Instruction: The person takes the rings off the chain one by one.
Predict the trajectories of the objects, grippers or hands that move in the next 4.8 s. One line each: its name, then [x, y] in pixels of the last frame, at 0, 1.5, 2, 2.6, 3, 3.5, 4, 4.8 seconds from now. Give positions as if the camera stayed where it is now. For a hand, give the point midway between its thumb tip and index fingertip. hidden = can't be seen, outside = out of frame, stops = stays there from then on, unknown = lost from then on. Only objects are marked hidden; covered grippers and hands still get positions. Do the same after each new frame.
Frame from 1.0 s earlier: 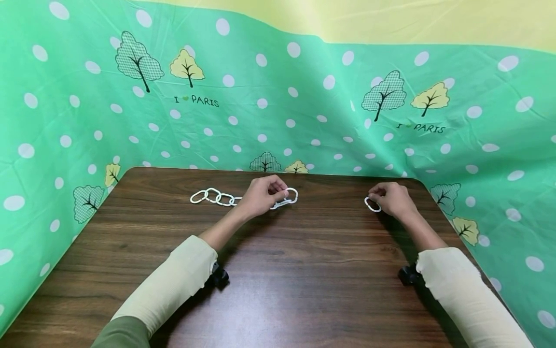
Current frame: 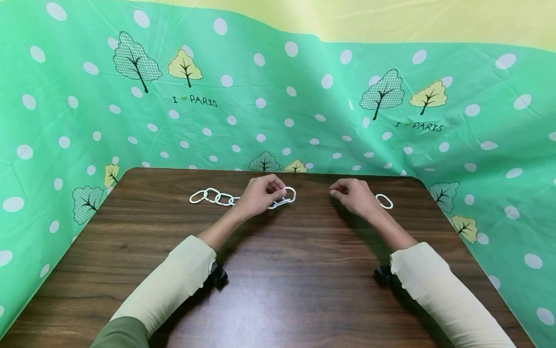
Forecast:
left hand: [294, 192] [294, 192] [294, 192] [295, 193] [294, 194] [293, 205] stops
right hand: [340, 192] [312, 195] [306, 200] [302, 197] [302, 197] [303, 197] [304, 197] [298, 197]

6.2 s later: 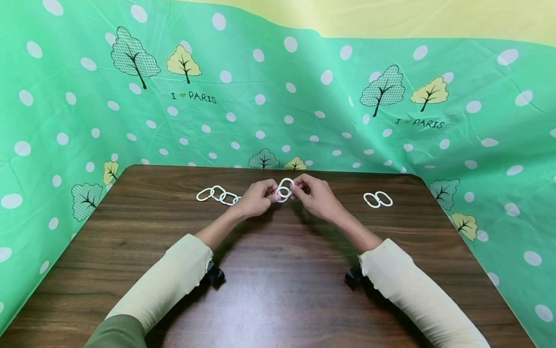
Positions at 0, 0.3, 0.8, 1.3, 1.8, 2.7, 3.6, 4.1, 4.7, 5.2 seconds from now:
white oval plastic ring: [286, 187] [290, 186] [290, 186] [286, 186] [291, 186] [321, 197] [343, 201] [350, 202] stops
right hand: [300, 189] [303, 187] [302, 186] [300, 186] [304, 184] [333, 192] [356, 198] [364, 199] [369, 199] [365, 198]

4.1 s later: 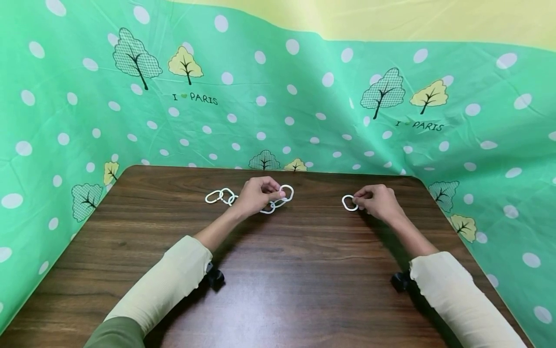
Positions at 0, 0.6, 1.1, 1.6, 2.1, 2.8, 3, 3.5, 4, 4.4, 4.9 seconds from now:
right hand: [364, 200] [369, 200] [365, 199] [352, 197] [340, 195] [323, 196] [317, 196] [302, 200] [301, 195] stops

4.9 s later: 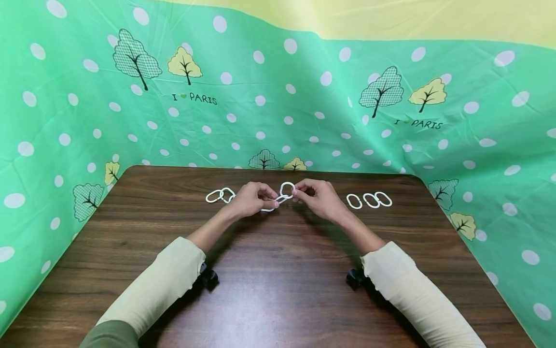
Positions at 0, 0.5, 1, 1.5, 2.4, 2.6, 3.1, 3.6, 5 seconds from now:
white oval plastic ring: [288, 189] [289, 190] [287, 191] [284, 191] [284, 191] [286, 191] [293, 191] [309, 192] [338, 200]
right hand: [301, 193] [302, 193] [300, 195] [297, 196] [297, 195] [298, 194] [306, 191] [323, 191] [351, 198]

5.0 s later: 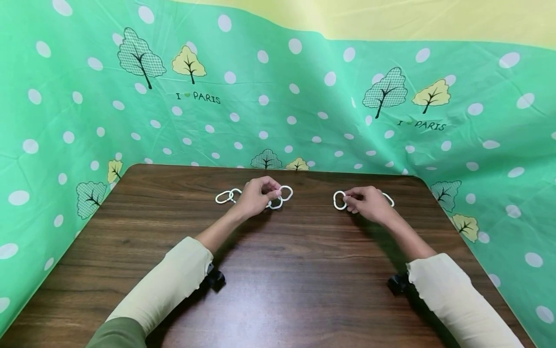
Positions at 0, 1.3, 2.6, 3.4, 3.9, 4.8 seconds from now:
right hand: [353, 198] [356, 202] [334, 196] [316, 197] [305, 194] [304, 191]

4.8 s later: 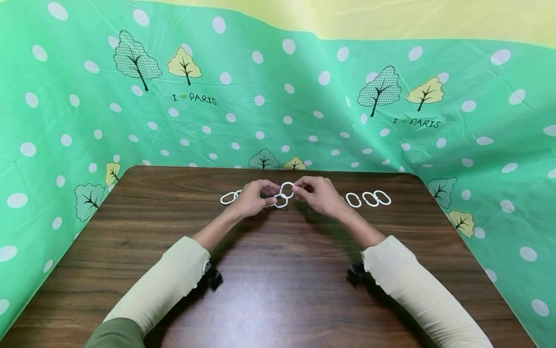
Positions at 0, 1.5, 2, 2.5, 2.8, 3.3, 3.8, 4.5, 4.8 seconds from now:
white oval plastic ring: [287, 189] [289, 194] [287, 194] [286, 193] [291, 194] [308, 199] [318, 202] [323, 204] [323, 204]
right hand: [301, 190] [302, 193] [300, 194] [299, 194] [304, 194] [320, 195] [329, 197] [337, 200] [332, 201]

